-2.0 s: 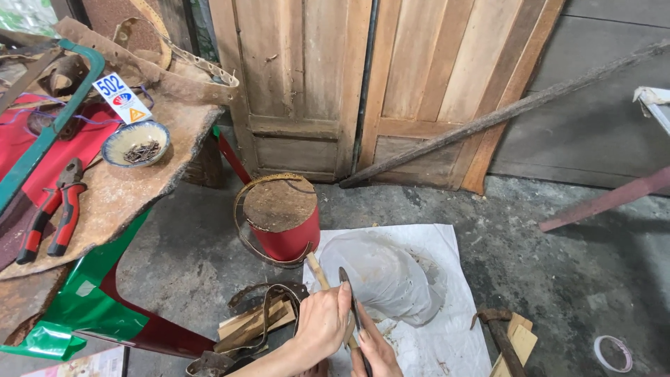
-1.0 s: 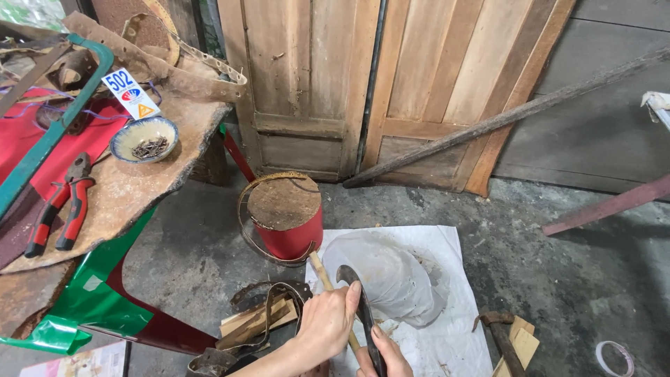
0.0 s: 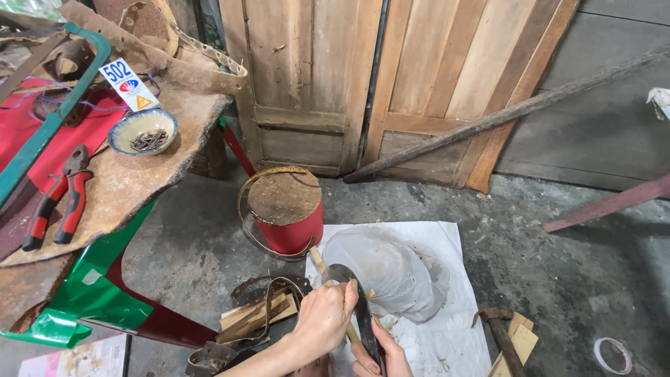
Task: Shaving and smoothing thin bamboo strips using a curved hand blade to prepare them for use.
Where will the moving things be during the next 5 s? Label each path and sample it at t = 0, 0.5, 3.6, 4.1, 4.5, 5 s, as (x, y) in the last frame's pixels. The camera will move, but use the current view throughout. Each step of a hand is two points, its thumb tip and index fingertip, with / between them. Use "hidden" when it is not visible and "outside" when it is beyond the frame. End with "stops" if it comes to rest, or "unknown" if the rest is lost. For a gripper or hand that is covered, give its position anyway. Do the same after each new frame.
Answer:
curved hand blade: (361, 304) (359, 299) hidden hidden hidden (371, 270)
left hand: (354, 282)/(343, 313) (353, 282)/(343, 312) (360, 297)/(354, 310) (361, 300)/(354, 312) (358, 292)/(358, 302) (349, 290)/(345, 300)
right hand: (371, 318)/(373, 353) (364, 318)/(351, 297) unknown

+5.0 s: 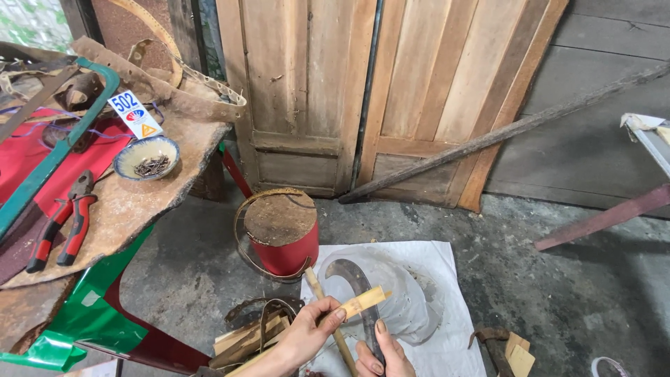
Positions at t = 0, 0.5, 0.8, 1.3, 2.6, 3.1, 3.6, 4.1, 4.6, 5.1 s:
curved hand blade: (365, 290) (364, 296) (376, 292) (372, 291) (396, 287) (403, 287) (419, 285) (434, 287) (473, 286) (477, 287)
flat bamboo strip: (306, 329) (306, 327) (314, 326) (320, 320) (319, 311) (313, 271) (285, 255) (255, 265) (233, 271) (236, 259)
thin split bamboo strip: hidden hidden hidden hidden (367, 301) (361, 294) (362, 291) (366, 295) (386, 299) (393, 300)
left hand: (344, 311)/(340, 321) (346, 312)/(344, 322) (349, 311)/(344, 324) (356, 318)/(332, 322) (342, 302)/(341, 289) (317, 269)/(324, 276) (291, 250)/(302, 260) (242, 225)/(264, 240) (199, 222)/(230, 230) (223, 228)/(246, 235)
right hand: (380, 319)/(380, 368) (374, 322)/(372, 363) (389, 321)/(390, 366) (386, 314)/(386, 364) (407, 306)/(409, 354) (413, 306)/(413, 353) (431, 304)/(429, 351) (447, 304)/(442, 352) (486, 307)/(461, 289) (492, 310)/(464, 296)

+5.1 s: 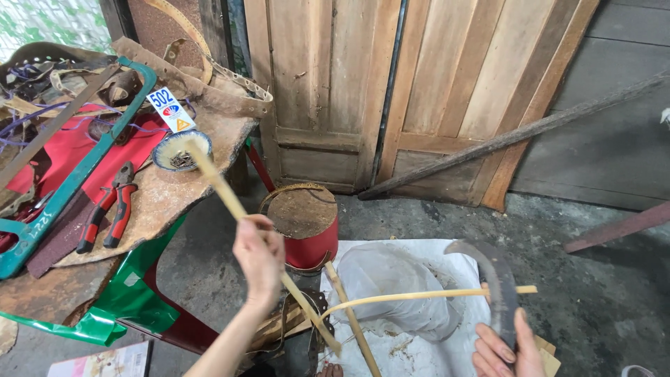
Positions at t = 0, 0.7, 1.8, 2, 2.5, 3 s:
curved hand blade: (501, 285) (417, 292) (395, 286) (365, 289) (418, 302) (422, 303)
flat bamboo strip: (262, 249) (315, 235) (326, 259) (295, 280) (270, 331) (269, 324)
thin split bamboo strip: (414, 295) (348, 245) (327, 268) (295, 283) (269, 336) (268, 331)
left hand: (250, 219)/(271, 226) (324, 234)/(325, 252) (346, 325)/(354, 304) (324, 304)/(341, 270) (291, 323)/(298, 316) (329, 326)/(318, 326)
right hand: (517, 309)/(488, 293) (422, 343)/(391, 299) (382, 319)/(399, 290) (359, 332)/(376, 295) (416, 338)/(449, 311) (419, 326)/(411, 313)

